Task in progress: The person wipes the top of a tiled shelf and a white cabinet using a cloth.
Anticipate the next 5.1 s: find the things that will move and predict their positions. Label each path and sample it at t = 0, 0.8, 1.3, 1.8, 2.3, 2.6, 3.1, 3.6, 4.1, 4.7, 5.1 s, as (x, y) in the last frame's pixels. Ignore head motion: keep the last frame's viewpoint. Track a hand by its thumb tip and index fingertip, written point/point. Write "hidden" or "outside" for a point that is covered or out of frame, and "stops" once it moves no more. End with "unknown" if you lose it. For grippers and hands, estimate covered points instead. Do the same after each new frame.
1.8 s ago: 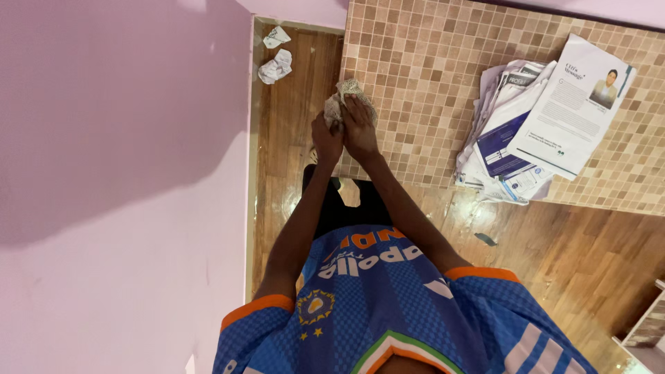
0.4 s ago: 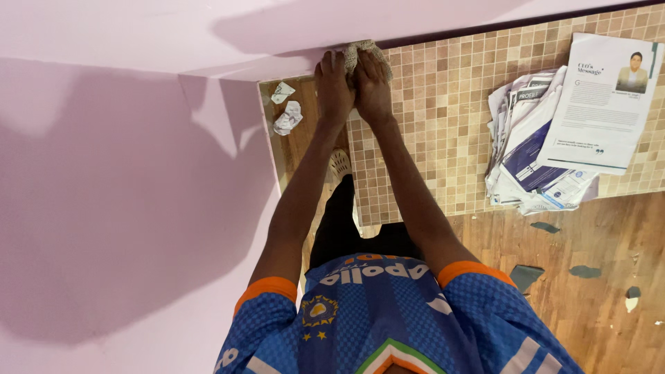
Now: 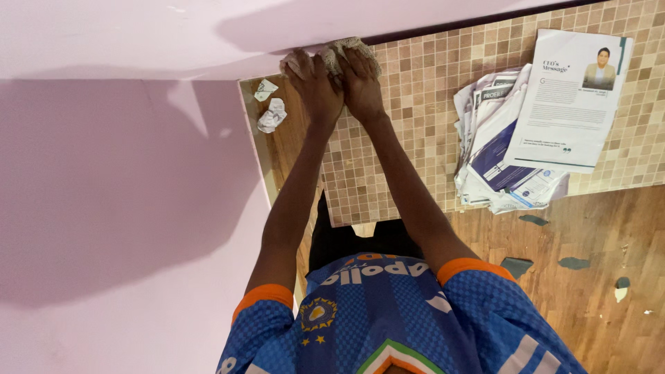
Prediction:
beige woven cleaning cloth: (332, 57) (432, 42) (334, 89) (340, 177) (390, 202) (420, 185) (427, 99) (348, 68) (337, 142) (345, 175) (389, 106)
left hand: (333, 78)/(318, 55) (425, 64)/(423, 41) (335, 114)/(328, 97) (347, 197)/(338, 185) (381, 228)/(387, 211) (413, 208)/(417, 190) (420, 129)/(426, 104) (344, 87)/(342, 62) (342, 167)/(332, 148) (350, 198)/(344, 184) (388, 132)/(387, 113)
right hand: (341, 76)/(341, 55) (437, 60)/(443, 36) (345, 104)/(339, 85) (347, 189)/(344, 173) (392, 217)/(396, 202) (419, 199)/(429, 185) (428, 119)/(439, 96) (353, 74)/(357, 49) (342, 156)/(344, 137) (350, 191)/(352, 172) (392, 124)/(398, 101)

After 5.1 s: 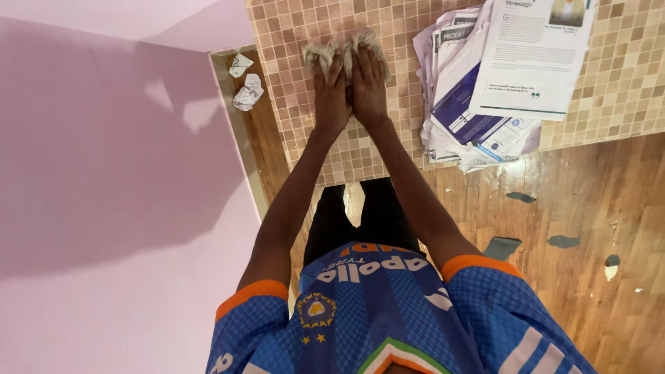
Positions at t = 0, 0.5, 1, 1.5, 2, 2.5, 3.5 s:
beige woven cleaning cloth: (346, 58) (385, 114) (372, 170) (499, 176) (561, 121) (634, 114) outside
left hand: (348, 88)/(344, 66) (381, 141)/(385, 122) (366, 195)/(367, 184) (468, 200)/(490, 188) (532, 141)/(551, 126) (614, 125)/(641, 114) outside
right hand: (351, 79)/(355, 52) (387, 134)/(395, 110) (364, 194)/(374, 171) (483, 199)/(504, 181) (537, 146)/(562, 128) (597, 128)/(636, 115) outside

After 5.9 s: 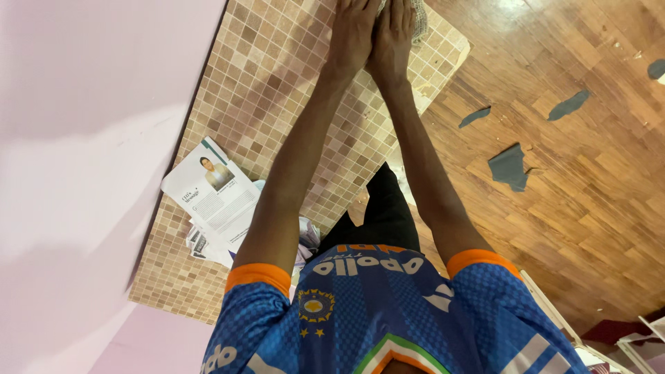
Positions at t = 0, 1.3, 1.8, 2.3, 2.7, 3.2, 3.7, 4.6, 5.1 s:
beige woven cleaning cloth: (400, 16) (255, 121) outside outside (211, 97) (223, 78) outside (442, 21) (455, 57)
left hand: (375, 12)/outside (265, 140)/(254, 126) (305, 6)/outside outside (236, 125)/(220, 114) (253, 104)/(227, 87) outside (433, 67)/(441, 36) (441, 94)/(448, 74)
right hand: (369, 25)/outside (270, 139)/(258, 119) (316, 4)/outside outside (235, 113)/(214, 99) (252, 97)/(225, 78) outside (441, 58)/(448, 21) (441, 97)/(456, 68)

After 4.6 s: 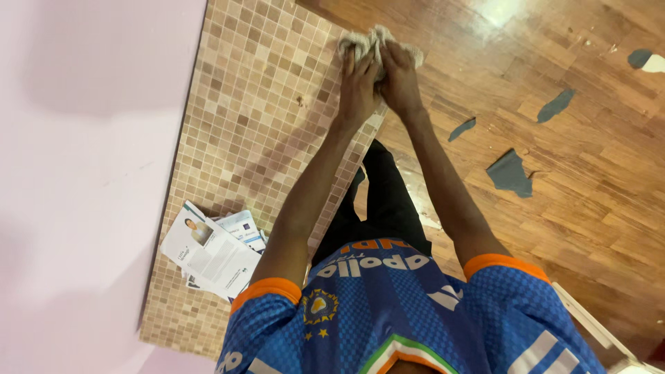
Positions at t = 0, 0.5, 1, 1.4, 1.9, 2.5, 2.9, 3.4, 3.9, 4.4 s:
beige woven cleaning cloth: (376, 48) (396, 75) (520, 44) outside outside outside outside outside outside outside
left hand: (380, 87)/(378, 60) (392, 109)/(394, 90) (513, 48)/(515, 42) outside outside outside outside outside outside outside
right hand: (384, 78)/(381, 47) (393, 111)/(399, 84) (544, 49)/(536, 28) outside outside outside outside outside outside outside

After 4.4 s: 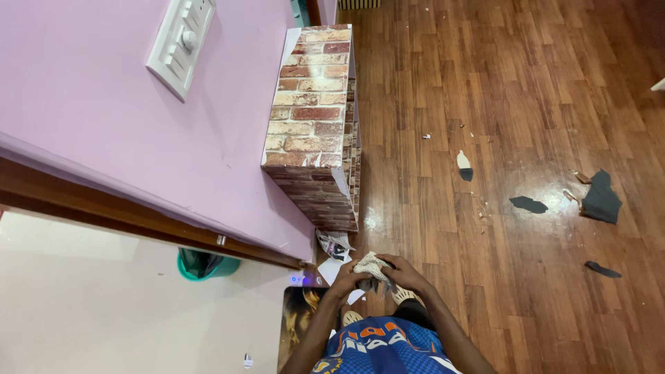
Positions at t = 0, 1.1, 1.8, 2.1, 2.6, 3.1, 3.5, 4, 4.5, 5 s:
beige woven cleaning cloth: (372, 268) (248, 302) (157, 303) (98, 319) (19, 341) outside outside outside outside outside
left hand: (370, 273)/(371, 262) (246, 310)/(252, 295) (147, 310)/(153, 300) (89, 328)/(95, 317) (8, 351)/(18, 339) outside outside outside outside outside
right hand: (382, 268)/(376, 255) (258, 304)/(257, 290) (161, 300)/(159, 288) (99, 318)/(98, 306) (20, 340)/(25, 328) outside outside outside outside outside

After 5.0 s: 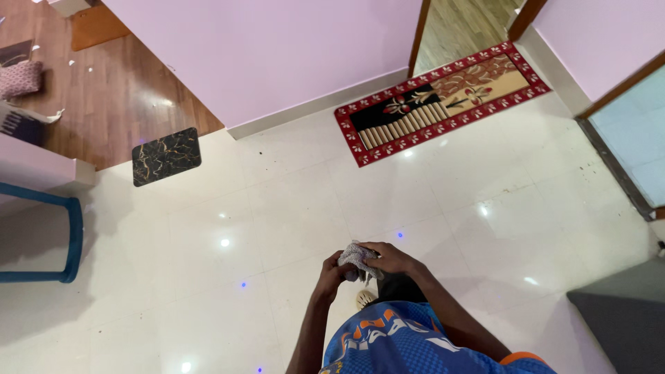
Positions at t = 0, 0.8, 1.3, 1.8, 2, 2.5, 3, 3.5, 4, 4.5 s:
beige woven cleaning cloth: (359, 259) (266, 158) (180, 137) (131, 100) (114, 85) (65, 69) (46, 44) outside outside outside
left hand: (352, 266)/(354, 256) (261, 162)/(262, 157) (174, 139)/(178, 135) (126, 101)/(130, 99) (108, 88)/(112, 86) (57, 70)/(61, 67) (40, 45)/(45, 43) outside outside outside
right hand: (365, 262)/(358, 243) (268, 157)/(262, 148) (183, 135)/(182, 129) (130, 94)/(128, 92) (110, 80)/(111, 79) (65, 66)/(68, 65) (45, 41)/(47, 39) outside outside outside

